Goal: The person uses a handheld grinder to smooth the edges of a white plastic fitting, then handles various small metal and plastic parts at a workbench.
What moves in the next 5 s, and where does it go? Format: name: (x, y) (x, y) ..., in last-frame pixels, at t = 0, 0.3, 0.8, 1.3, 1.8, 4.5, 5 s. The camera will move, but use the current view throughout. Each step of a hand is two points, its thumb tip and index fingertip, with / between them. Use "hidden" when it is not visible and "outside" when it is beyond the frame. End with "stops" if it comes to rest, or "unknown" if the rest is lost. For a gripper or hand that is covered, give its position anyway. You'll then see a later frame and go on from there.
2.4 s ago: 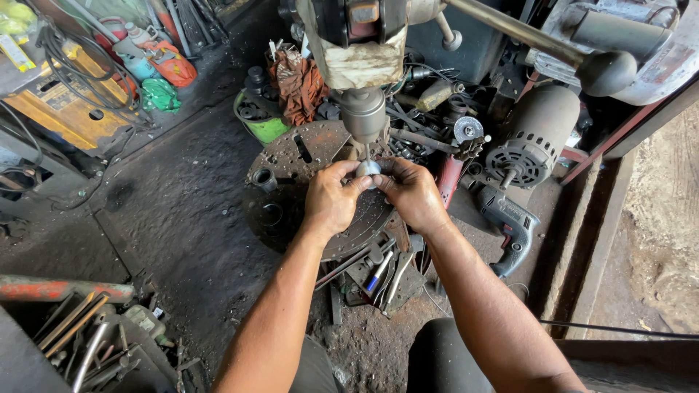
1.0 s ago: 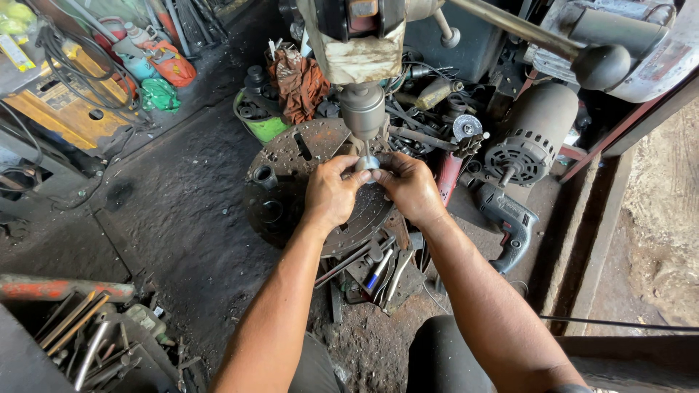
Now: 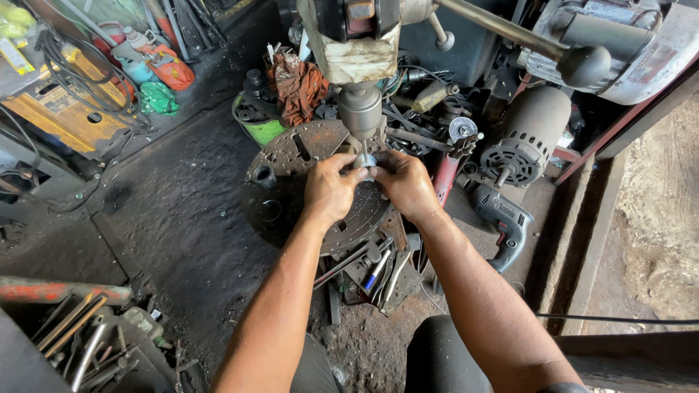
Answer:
white plastic bushing: (365, 162) (365, 160) (380, 179) (390, 283) (402, 290) (385, 283) (403, 293)
left hand: (368, 167)/(361, 159) (367, 167)/(361, 159) (371, 198)/(354, 178) (381, 283)/(377, 279) (380, 333)/(383, 336) (323, 107)/(321, 63) (278, 222)/(289, 205)
right hand: (369, 169)/(370, 163) (370, 169)/(371, 162) (380, 188)/(385, 176) (390, 292)/(399, 273) (396, 308)/(411, 290) (388, 299)/(398, 288) (405, 313)/(410, 276)

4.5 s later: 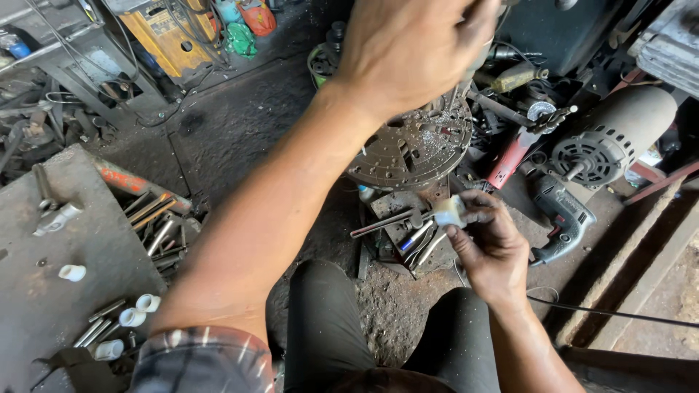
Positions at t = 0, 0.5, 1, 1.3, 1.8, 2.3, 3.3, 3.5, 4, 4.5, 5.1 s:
white plastic bushing: (449, 212) (459, 231) (424, 193) (433, 196) (434, 199) (455, 178) (458, 194) (455, 194) (450, 189) (455, 193) (461, 192)
dark metal flanged sleeve: hidden (356, 147) (397, 192) (410, 194) (417, 205) (444, 196) (448, 209) (447, 207) (448, 206) (454, 211) (457, 206)
left hand: (448, 22)/outside (353, 149)/(367, 136) (399, 159)/(405, 180) (406, 161)/(414, 187) (414, 166)/(422, 192) (437, 181)/(425, 198) (455, 219)/(451, 172) (452, 216)/(448, 174) (440, 204)/(442, 172) (438, 197)/(447, 177) (434, 196)/(450, 173)
right hand: (448, 227)/(460, 218) (456, 248)/(470, 217) (421, 214)/(443, 185) (428, 213)/(448, 184) (432, 213)/(450, 190) (433, 210)/(471, 161) (459, 228)/(476, 184) (458, 226)/(471, 184) (458, 218)/(463, 177) (465, 214)/(463, 182) (470, 210)/(465, 193)

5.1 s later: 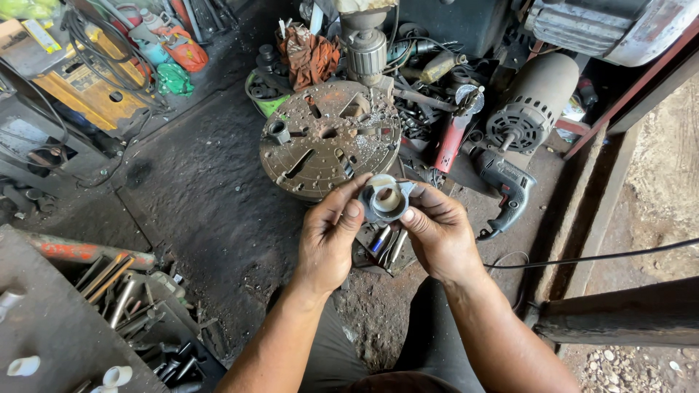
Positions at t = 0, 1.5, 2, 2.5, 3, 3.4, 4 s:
left hand: (357, 204)/(371, 177) (380, 222)/(372, 179) (385, 231)/(377, 182) stops
right hand: (397, 208)/(391, 192) (398, 214)/(391, 188) (402, 235)/(409, 183) (402, 228)/(405, 183) (407, 225)/(404, 183) stops

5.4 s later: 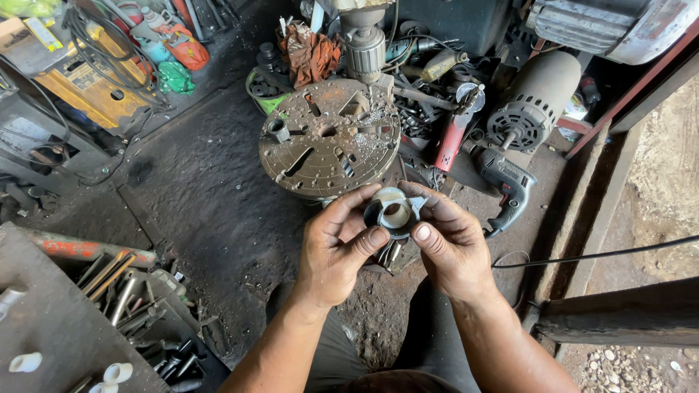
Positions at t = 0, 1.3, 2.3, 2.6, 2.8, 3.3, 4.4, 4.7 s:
white plastic bushing: (393, 206) (391, 206) (391, 206) (394, 205) (395, 205) (395, 206) (377, 197) (377, 186)
dark metal flanged sleeve: (394, 219) (393, 222) (392, 222) (395, 219) (396, 219) (396, 220) (365, 204) (367, 192)
left hand: (387, 235)/(380, 189) (386, 237)/(377, 187) (380, 237)/(378, 185) (381, 232)/(381, 184) (382, 230)/(381, 183) (382, 231)/(379, 185) (361, 212)/(368, 189) (364, 201)/(375, 184)
right hand: (417, 226)/(408, 180) (413, 230)/(405, 184) (411, 232)/(411, 187) (412, 228)/(410, 185) (411, 226)/(409, 185) (413, 222)/(406, 189) (364, 215)/(372, 196) (369, 204)/(374, 188)

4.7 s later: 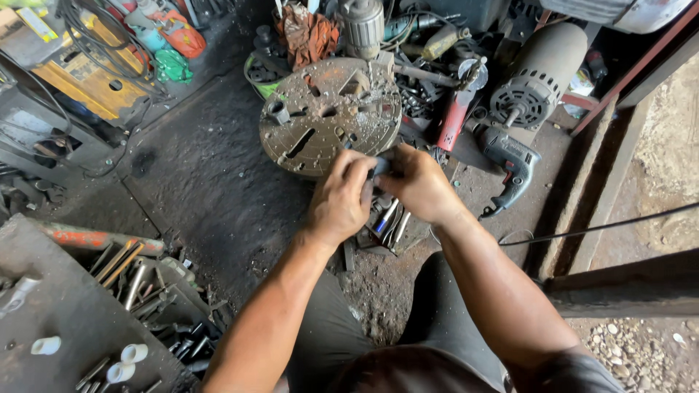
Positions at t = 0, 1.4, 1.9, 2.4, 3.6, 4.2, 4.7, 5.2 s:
white plastic bushing: (380, 166) (374, 168) (395, 229) (409, 223) (429, 183) (409, 175) (408, 173) (390, 147)
dark metal flanged sleeve: (370, 172) (359, 171) (382, 237) (386, 230) (311, 141) (305, 148) stops
left hand: (367, 181)/(377, 164) (358, 184)/(366, 157) (406, 260)/(396, 211) (422, 256)/(406, 207) (324, 149)/(305, 138) outside (371, 58)/(364, 51) (394, 156)/(386, 136)
right hand: (372, 184)/(377, 168) (366, 184)/(369, 163) (392, 245)/(396, 213) (408, 242)/(407, 217) (436, 197)/(435, 175) (424, 175)/(416, 175) (420, 172)/(416, 167) (402, 145)/(396, 141)

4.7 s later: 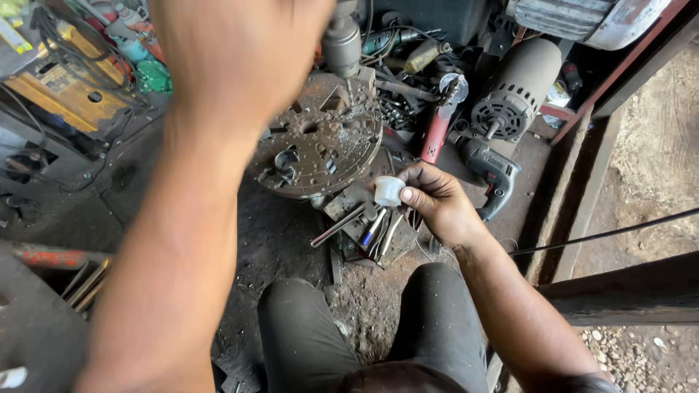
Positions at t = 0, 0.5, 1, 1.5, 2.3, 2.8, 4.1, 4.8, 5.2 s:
white plastic bushing: (388, 191) (370, 163) (356, 134) (354, 120) (352, 114) stops
left hand: (341, 83)/(334, 76) (374, 173)/(366, 153) (359, 148)/(355, 132) (356, 129)/(352, 117) (355, 120)/(350, 113) stops
right hand: (400, 190)/(396, 185) (383, 161)/(377, 157) (358, 141)/(360, 130) (359, 129)/(358, 114) (356, 122)/(353, 110) stops

